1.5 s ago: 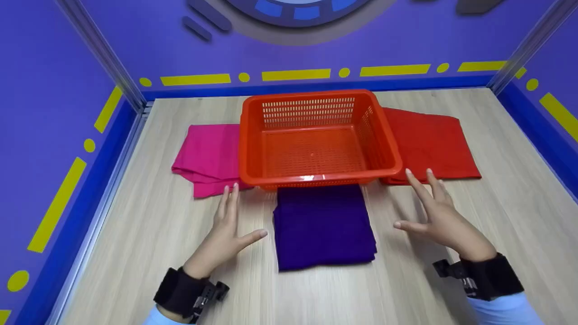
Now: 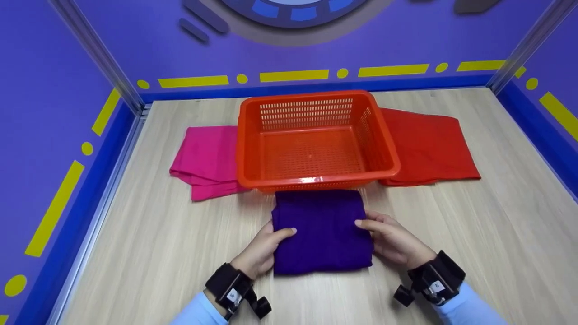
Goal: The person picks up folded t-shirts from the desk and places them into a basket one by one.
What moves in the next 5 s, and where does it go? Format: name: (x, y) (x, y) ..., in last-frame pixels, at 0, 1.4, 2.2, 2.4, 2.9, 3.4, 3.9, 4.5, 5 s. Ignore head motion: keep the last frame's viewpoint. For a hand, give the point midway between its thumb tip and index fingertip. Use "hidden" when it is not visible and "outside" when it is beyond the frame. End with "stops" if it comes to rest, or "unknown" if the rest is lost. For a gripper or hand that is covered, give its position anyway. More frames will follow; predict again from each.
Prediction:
purple folded t-shirt: (322, 231) (335, 218) (327, 156) (322, 142) (314, 135) (315, 142) (313, 149) stops
left hand: (298, 224) (294, 202) (281, 148) (277, 142) (276, 137) (281, 142) (283, 148) (286, 150) (287, 157)
right hand: (355, 222) (370, 218) (365, 142) (361, 129) (346, 123) (344, 129) (344, 136) (345, 136) (340, 144)

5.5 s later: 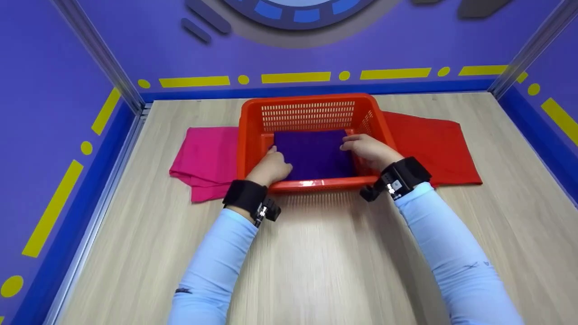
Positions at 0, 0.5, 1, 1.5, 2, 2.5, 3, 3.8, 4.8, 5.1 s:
pink folded t-shirt: (211, 162) (211, 162) (211, 162) (211, 162) (212, 161) (207, 179) (203, 208) (222, 244) (288, 248) (307, 246)
left hand: (288, 165) (288, 155) (270, 143) (217, 151) (239, 167) (233, 185) (230, 215) (250, 256) (323, 249) (343, 247)
right hand: (345, 147) (345, 139) (379, 115) (390, 130) stops

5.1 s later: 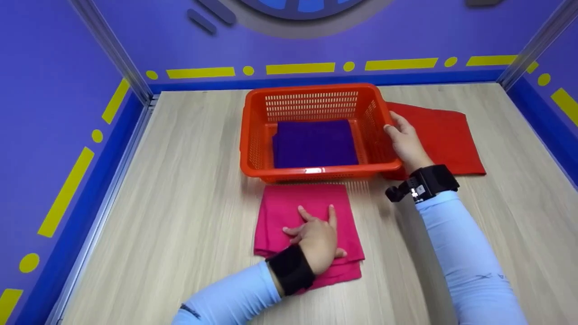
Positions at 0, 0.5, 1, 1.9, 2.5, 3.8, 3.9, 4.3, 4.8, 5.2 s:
pink folded t-shirt: (308, 233) (322, 229) (325, 229) (327, 229) (327, 229) (332, 233) (334, 234) (337, 231) (341, 224) (338, 203)
left hand: (343, 235) (357, 231) (353, 230) (291, 213) (287, 216) (302, 216) (302, 215) (304, 210) (305, 203) (299, 183)
right hand: (391, 120) (390, 121) (391, 121) (391, 159) (361, 215) (350, 221) (351, 222) (358, 217) (366, 208) (369, 189)

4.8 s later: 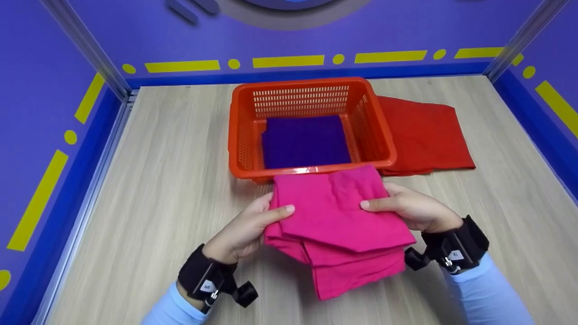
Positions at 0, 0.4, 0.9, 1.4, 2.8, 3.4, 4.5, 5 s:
pink folded t-shirt: (336, 225) (333, 204) (322, 158) (308, 116) (307, 137) stops
left hand: (299, 205) (293, 184) (282, 150) (267, 112) (279, 144) (278, 153) (270, 128) (241, 129)
right hand: (362, 208) (364, 189) (358, 149) (346, 112) (339, 127) (340, 139) (341, 143) (343, 125)

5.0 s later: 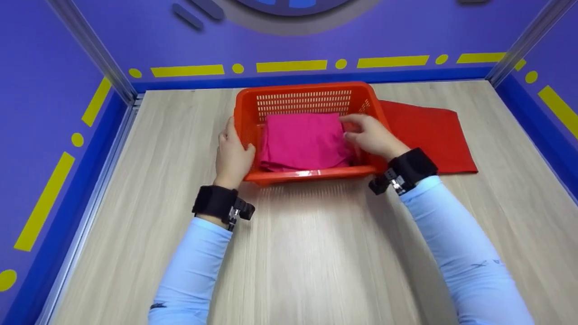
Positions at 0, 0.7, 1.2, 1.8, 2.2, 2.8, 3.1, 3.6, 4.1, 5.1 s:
red folded t-shirt: (424, 137) (424, 137) (425, 143) (436, 154) (446, 170) (452, 201) (444, 216) (429, 231) (407, 240) (342, 238)
right hand: (345, 129) (397, 132) (394, 147) (409, 158) (422, 171) (422, 200) (415, 215) (402, 233) (379, 241) (314, 240)

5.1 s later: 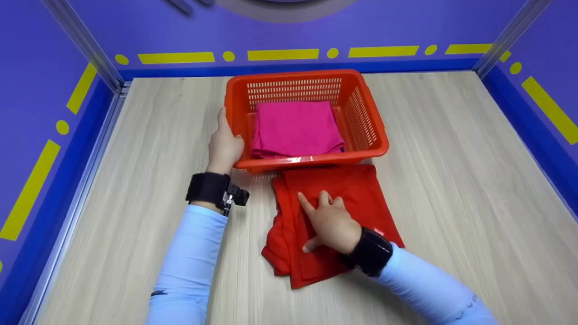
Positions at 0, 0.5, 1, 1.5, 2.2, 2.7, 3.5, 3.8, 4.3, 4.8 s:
red folded t-shirt: (331, 223) (317, 223) (319, 222) (319, 222) (320, 221) (320, 219) (316, 221) (315, 225) (320, 217) (316, 151)
left hand: (233, 124) (235, 124) (234, 128) (256, 187) (274, 241) (278, 228) (285, 231) (279, 237) (279, 230) (275, 166)
right hand: (305, 225) (292, 225) (293, 233) (323, 251) (371, 208) (347, 215) (343, 222) (344, 224) (354, 223) (349, 158)

